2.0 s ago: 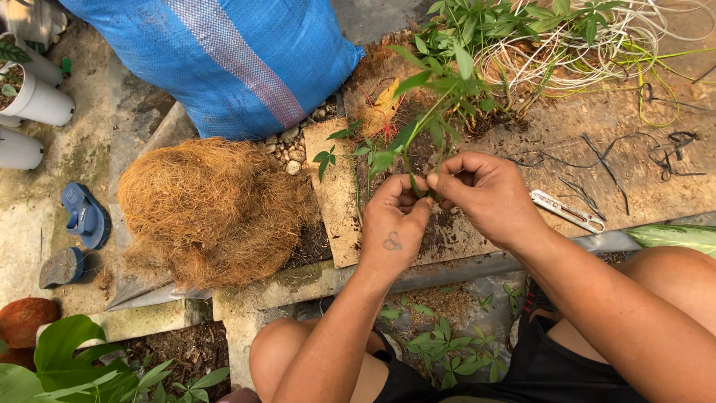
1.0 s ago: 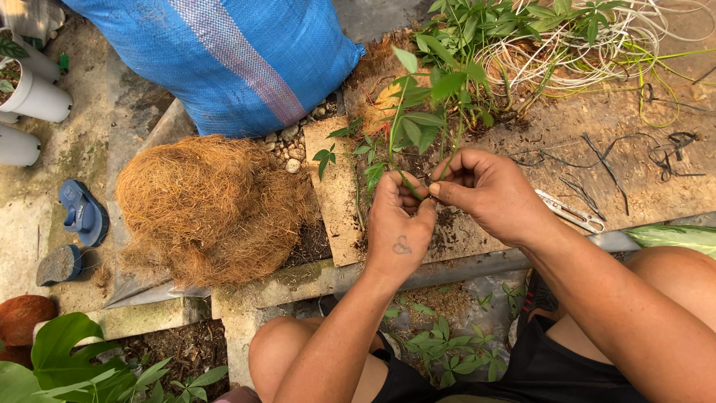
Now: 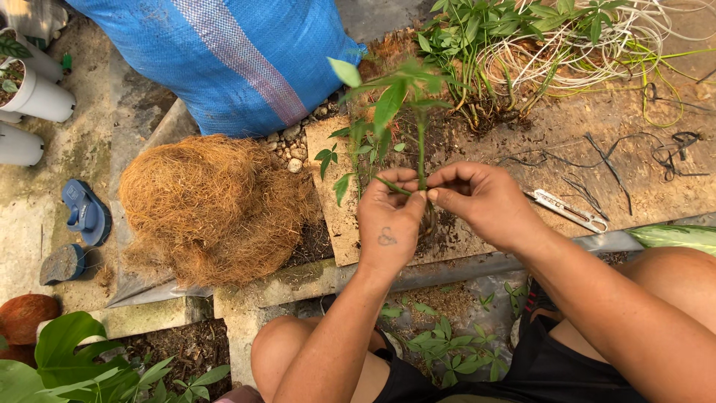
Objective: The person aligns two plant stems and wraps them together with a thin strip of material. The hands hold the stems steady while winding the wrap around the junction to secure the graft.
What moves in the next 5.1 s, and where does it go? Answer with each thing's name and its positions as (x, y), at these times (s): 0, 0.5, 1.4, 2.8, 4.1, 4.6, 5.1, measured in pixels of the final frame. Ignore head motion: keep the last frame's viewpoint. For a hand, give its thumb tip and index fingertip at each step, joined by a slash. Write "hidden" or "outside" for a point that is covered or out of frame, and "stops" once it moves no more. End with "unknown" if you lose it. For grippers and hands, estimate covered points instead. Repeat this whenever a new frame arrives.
bunch of leafy green seedlings: (412, 157) (391, 163) (393, 160) (395, 163) (396, 166) (458, 149) (457, 154)
left hand: (422, 194)/(414, 177) (413, 186)/(399, 173) (425, 188)/(418, 182) (422, 186)/(416, 180) (435, 196)/(431, 181) (448, 201)/(434, 177) (438, 191)/(432, 178)
right hand: (432, 197)/(428, 185) (424, 194)/(417, 181) (436, 186)/(437, 183) (430, 195)/(427, 186) (431, 200)/(438, 190) (457, 166)/(459, 165) (448, 174)/(453, 174)

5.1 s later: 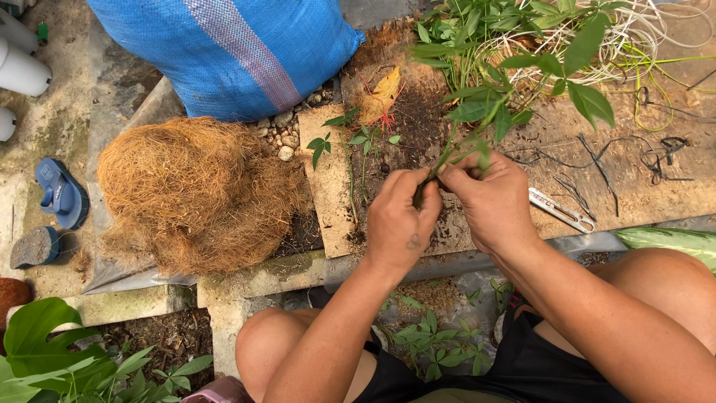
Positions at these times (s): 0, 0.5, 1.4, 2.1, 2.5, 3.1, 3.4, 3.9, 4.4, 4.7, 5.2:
left hand: (433, 186)/(427, 172) (435, 189)/(436, 175) (437, 202)/(431, 175) (430, 196)/(432, 177) (430, 192)/(427, 174) (439, 190)/(435, 171) (434, 187)/(427, 175) stops
right hand: (443, 169)/(448, 169) (444, 166)/(447, 161) (450, 168)/(452, 163) (456, 165)/(459, 160) (455, 167)/(460, 161) (454, 169)/(454, 163) (448, 174)/(451, 165) (442, 179)/(440, 166) (446, 174)/(443, 171) (443, 172)/(446, 174) (439, 178)/(438, 176)

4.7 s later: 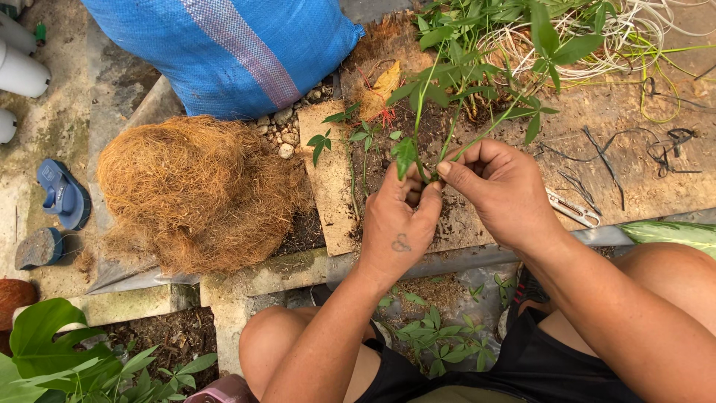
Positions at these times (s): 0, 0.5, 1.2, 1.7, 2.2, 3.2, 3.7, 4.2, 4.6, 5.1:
bunch of leafy green seedlings: (444, 146) (444, 143) (440, 143) (440, 143) (440, 142) (435, 139) (429, 140) (435, 140) (426, 141) (420, 142)
left hand: (435, 186)/(428, 174) (434, 188)/(423, 175) (435, 190)/(425, 185) (436, 188)/(429, 184) (440, 182)/(433, 181) (430, 173)/(432, 172) (420, 173)/(424, 163) (424, 177)/(416, 166) (401, 162)/(404, 156) (408, 162)/(405, 151)
right hand: (445, 168)/(448, 170) (441, 175)/(440, 172) (443, 178)/(441, 172) (445, 173)/(445, 169) (447, 165)/(455, 142) (441, 168)/(452, 137) (437, 172)/(449, 136) (441, 169)/(455, 135) (437, 175)/(446, 145) (432, 179)/(446, 144)

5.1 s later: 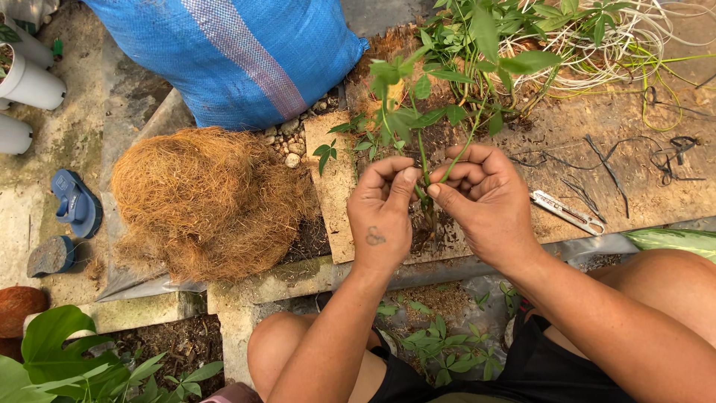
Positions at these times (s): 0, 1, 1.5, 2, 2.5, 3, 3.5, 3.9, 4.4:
left hand: (412, 171)/(409, 160) (416, 180)/(407, 162) (417, 186)/(391, 154) (421, 182)/(406, 152) (429, 186)/(417, 167) (426, 188)/(423, 167) (440, 197)/(433, 162) (442, 201)/(437, 164) (443, 202)/(438, 165)
right hand: (436, 188)/(449, 153) (442, 186)/(459, 142) (453, 181)/(476, 132) (443, 188)/(465, 140) (449, 183)/(471, 136) (443, 187)/(459, 133) (448, 184)/(464, 134) (452, 181)/(464, 134) (456, 183)/(465, 134)

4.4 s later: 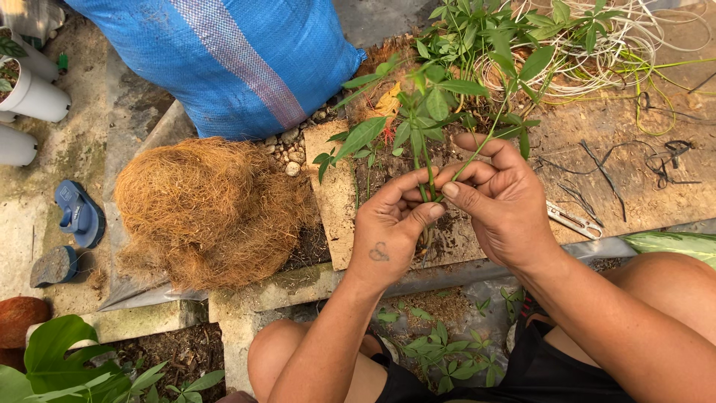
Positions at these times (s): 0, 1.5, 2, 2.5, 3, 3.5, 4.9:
bunch of leafy green seedlings: (432, 159) (431, 162) (431, 161) (435, 164) (438, 174) (439, 171) (431, 164)
left hand: (441, 208)/(435, 172) (430, 202)/(422, 184) (428, 197)/(426, 180) (439, 203)/(437, 191) (448, 210)/(444, 202) (442, 203)/(438, 188) (426, 192)/(425, 174)
right hand: (452, 189)/(461, 141) (451, 194)/(455, 150) (448, 192)/(463, 152) (452, 188)/(445, 164) (451, 181)/(448, 186) (445, 183)/(440, 182) (483, 145)/(458, 158)

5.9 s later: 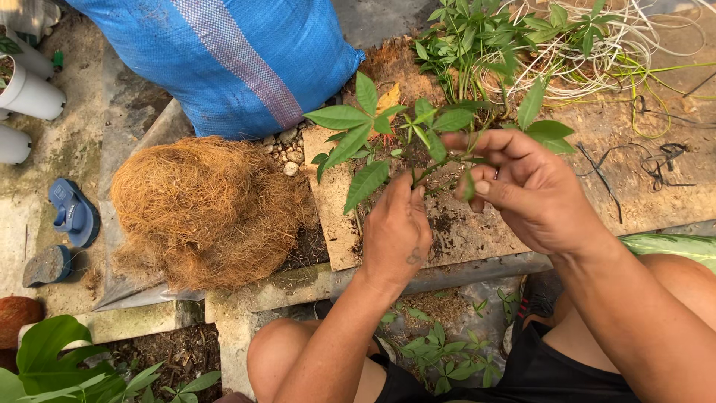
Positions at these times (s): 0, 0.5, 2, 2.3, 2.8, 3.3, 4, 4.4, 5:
bunch of leafy green seedlings: (427, 162) (406, 160) (429, 163) (430, 163) (432, 163) (431, 166) (430, 163) (456, 160) (454, 158)
left hand: (419, 195)/(417, 176) (404, 182)/(401, 165) (423, 186)/(423, 178) (425, 186)/(426, 179) (426, 188)/(426, 181) (424, 189)/(425, 183) (435, 191)/(434, 184) (448, 202)/(439, 181) (440, 197)/(437, 173)
right hand: (484, 185)/(471, 139) (449, 190)/(445, 177) (438, 186)/(433, 189) (440, 183)/(434, 184) (438, 186)/(436, 180) (437, 188)/(439, 175) (445, 184)/(442, 177) (461, 168)/(458, 168) (464, 167)/(457, 165)

